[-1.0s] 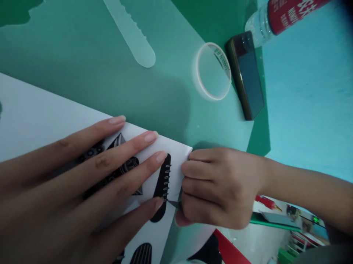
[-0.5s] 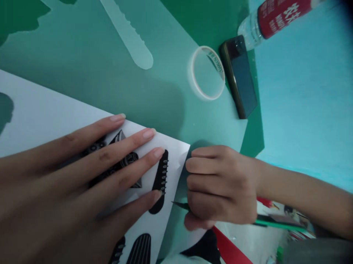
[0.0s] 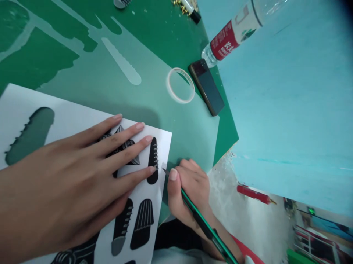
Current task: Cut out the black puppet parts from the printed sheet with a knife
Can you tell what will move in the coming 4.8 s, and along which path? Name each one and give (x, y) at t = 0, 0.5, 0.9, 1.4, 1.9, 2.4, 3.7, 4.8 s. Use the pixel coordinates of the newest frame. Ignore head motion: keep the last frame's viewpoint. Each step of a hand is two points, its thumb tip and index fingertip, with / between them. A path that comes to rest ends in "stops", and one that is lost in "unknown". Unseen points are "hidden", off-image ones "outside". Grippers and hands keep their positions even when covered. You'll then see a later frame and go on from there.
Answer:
green craft knife: (196, 213) (191, 214) (182, 217) (180, 218) (181, 218) (179, 217) (181, 224) (178, 223)
right hand: (172, 170)/(178, 196) (168, 169)/(175, 196) (167, 171)/(167, 196) (168, 172)/(166, 199) (167, 172)/(167, 198) (166, 171)/(166, 198) (144, 207)/(165, 206) (141, 220)/(159, 202)

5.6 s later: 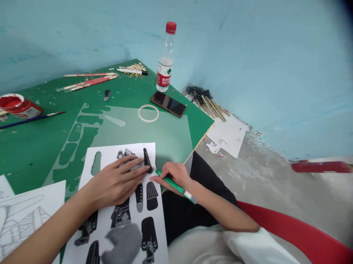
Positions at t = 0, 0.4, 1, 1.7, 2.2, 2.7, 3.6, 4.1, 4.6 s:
green craft knife: (175, 186) (172, 185) (178, 167) (168, 143) stops
left hand: (139, 180)/(149, 174) (139, 180)/(149, 173) (139, 179)/(150, 172) (139, 179)/(151, 171) (140, 180)/(150, 171) (141, 180)/(150, 172) (141, 184)/(152, 173) (138, 187)/(152, 173) (137, 187)/(152, 173)
right hand: (150, 179)/(162, 179) (151, 172)/(161, 177) (151, 166)/(162, 165) (148, 136)/(155, 153) (147, 137)/(156, 153) (148, 133)/(154, 149) stops

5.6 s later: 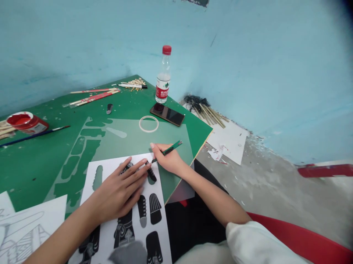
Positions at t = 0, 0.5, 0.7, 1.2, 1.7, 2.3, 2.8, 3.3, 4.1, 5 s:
green craft knife: (167, 151) (167, 151) (166, 151) (166, 151) (167, 151) (166, 151) (176, 153) (170, 174) (170, 180) (169, 182)
right hand: (149, 144)/(155, 158) (148, 145)/(154, 160) (149, 145)/(155, 159) (149, 145)/(156, 159) (149, 145)/(154, 159) (148, 144)/(154, 158) (154, 145)/(158, 155) (152, 159)/(161, 173) (152, 162)/(157, 175) (152, 164)/(158, 176)

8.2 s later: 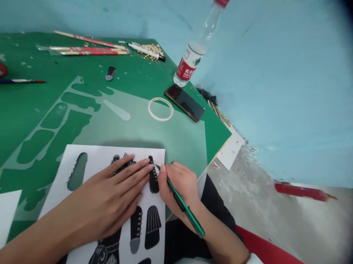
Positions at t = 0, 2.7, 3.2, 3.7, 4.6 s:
green craft knife: (181, 201) (191, 165) (191, 163) (193, 166) (186, 167)
right hand: (163, 165)/(164, 184) (162, 164)/(172, 170) (163, 159)/(173, 169) (160, 162)/(171, 168) (164, 153)/(175, 167)

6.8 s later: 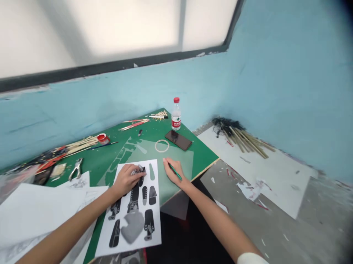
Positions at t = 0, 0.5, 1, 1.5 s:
green craft knife: (174, 170) (170, 171) (156, 176) (155, 178)
black paper puppet part with notched edge: (142, 176) (138, 198) outside outside
left hand: (140, 173)/(143, 172) (130, 201)/(136, 187) outside/(109, 220) outside/(93, 251)
right hand: (164, 160)/(165, 169) (157, 168)/(160, 164) (155, 176)/(156, 168) (155, 176)/(154, 167)

